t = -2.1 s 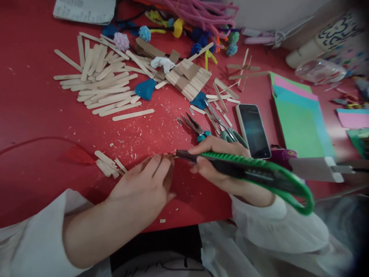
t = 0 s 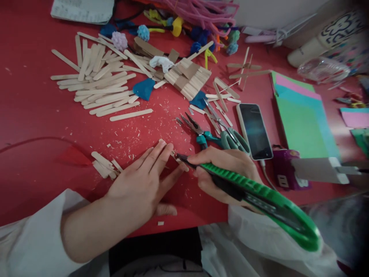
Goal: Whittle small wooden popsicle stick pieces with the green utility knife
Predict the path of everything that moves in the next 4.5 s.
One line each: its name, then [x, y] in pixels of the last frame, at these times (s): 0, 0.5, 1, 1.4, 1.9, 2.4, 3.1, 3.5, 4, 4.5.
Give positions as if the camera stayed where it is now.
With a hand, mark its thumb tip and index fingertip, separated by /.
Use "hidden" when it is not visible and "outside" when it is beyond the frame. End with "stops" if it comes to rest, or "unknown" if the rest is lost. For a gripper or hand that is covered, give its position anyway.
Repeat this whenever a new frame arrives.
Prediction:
green utility knife: [248, 193] [251, 175] [261, 193] [264, 191] [255, 189] [249, 199] [254, 190] [256, 186] [244, 206] [250, 163]
left hand: [174, 208]/[181, 165] [178, 204]/[182, 164] [178, 197]/[180, 163] [169, 179]/[172, 161] [171, 181]/[174, 160] [173, 185]/[173, 162] [173, 187]/[173, 160] [174, 185]/[174, 160] [172, 185]/[173, 167] [174, 187]/[171, 168]
right hand: [198, 170]/[190, 168] [198, 160]/[195, 159] [206, 166]/[200, 163] [206, 165]/[203, 161] [205, 164]/[198, 162] [203, 167]/[195, 167] unknown

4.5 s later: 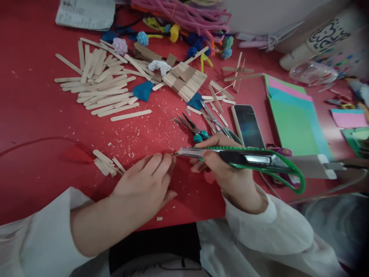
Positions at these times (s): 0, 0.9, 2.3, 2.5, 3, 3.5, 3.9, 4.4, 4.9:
green utility knife: [242, 158] [236, 190] [255, 162] [244, 174] [249, 176] [235, 193] [223, 198] [229, 187] [228, 189]
left hand: [172, 184]/[170, 165] [167, 180]/[165, 174] [172, 188]/[171, 165] [170, 184]/[171, 162] [171, 184]/[172, 160] [169, 183]/[172, 165] [176, 184]/[173, 166] [177, 187]/[175, 163] [177, 187]/[174, 162]
right hand: [201, 152]/[198, 150] [198, 169]/[193, 164] [216, 148]/[212, 146] [200, 161]/[198, 158] [205, 158]/[203, 154] [197, 167]/[189, 164] [189, 167]/[180, 166] [192, 165]/[186, 164] [191, 164]/[184, 163]

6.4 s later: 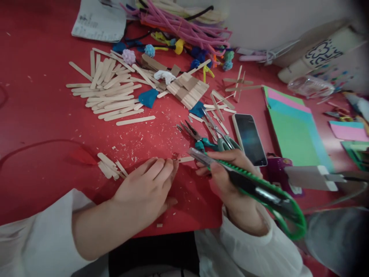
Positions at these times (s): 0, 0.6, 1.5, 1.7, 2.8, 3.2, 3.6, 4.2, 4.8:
green utility knife: hidden [244, 186] [237, 150] [239, 152] [232, 163] [232, 166] [231, 167] [225, 173] [201, 204]
small notched popsicle stick piece: [180, 160] [175, 159] [174, 155] [174, 155] [177, 155] [177, 156] [177, 156] [176, 155] [175, 152]
left hand: [173, 195]/[174, 168] [173, 185]/[175, 152] [174, 169]/[174, 138] [172, 163]/[177, 138] [178, 161]/[174, 135] [176, 161]/[173, 135] [176, 161]/[174, 136] [171, 159]/[174, 136] [170, 159]/[173, 137]

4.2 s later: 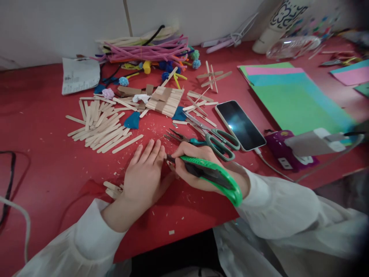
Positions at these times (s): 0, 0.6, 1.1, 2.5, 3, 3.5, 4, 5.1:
green utility knife: [208, 172] [196, 205] [225, 160] [222, 181] [221, 176] [227, 153] [222, 176] [215, 183]
left hand: [167, 170]/[164, 148] [165, 170]/[164, 149] [181, 176]/[164, 148] [169, 171]/[167, 170] [167, 170]/[168, 172] [168, 172]/[167, 169] [166, 171]/[164, 173] [162, 172]/[160, 176]
right hand: [178, 161]/[177, 164] [175, 179]/[176, 187] [187, 152]/[184, 155] [186, 166]/[185, 174] [184, 163]/[184, 167] [186, 152]/[186, 157] [186, 164]/[185, 169] [187, 171]/[183, 174]

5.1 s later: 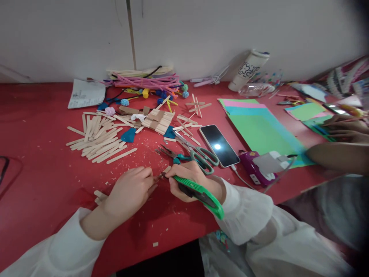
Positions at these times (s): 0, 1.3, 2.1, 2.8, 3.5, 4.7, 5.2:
green utility knife: [195, 191] [195, 184] [194, 175] [194, 173] [195, 180] [193, 177] [196, 159]
right hand: [173, 181]/[170, 182] [170, 176]/[167, 177] [169, 171]/[170, 174] [169, 170]/[169, 174] [171, 174]/[169, 178] [171, 172]/[172, 177] [172, 160]/[173, 166]

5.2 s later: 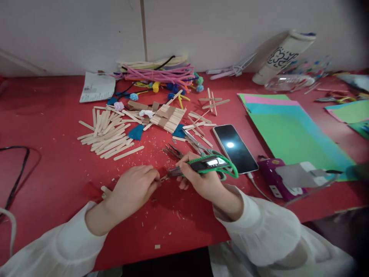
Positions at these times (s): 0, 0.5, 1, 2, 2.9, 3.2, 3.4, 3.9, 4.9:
green utility knife: [206, 165] [206, 202] [203, 210] [206, 163] [208, 205] [206, 205] [205, 205] [208, 169] [211, 190]
left hand: [154, 182]/[155, 184] [157, 182]/[156, 184] [151, 182]/[161, 183] [158, 182]/[161, 184] [148, 181]/[160, 184] [146, 182]/[157, 186] [149, 181]/[158, 184] [160, 182]/[156, 187] [167, 213]/[167, 182]
right hand: [179, 163]/[180, 169] [179, 186]/[173, 189] [177, 187]/[173, 193] [178, 163]/[180, 168] [176, 188]/[174, 190] unknown

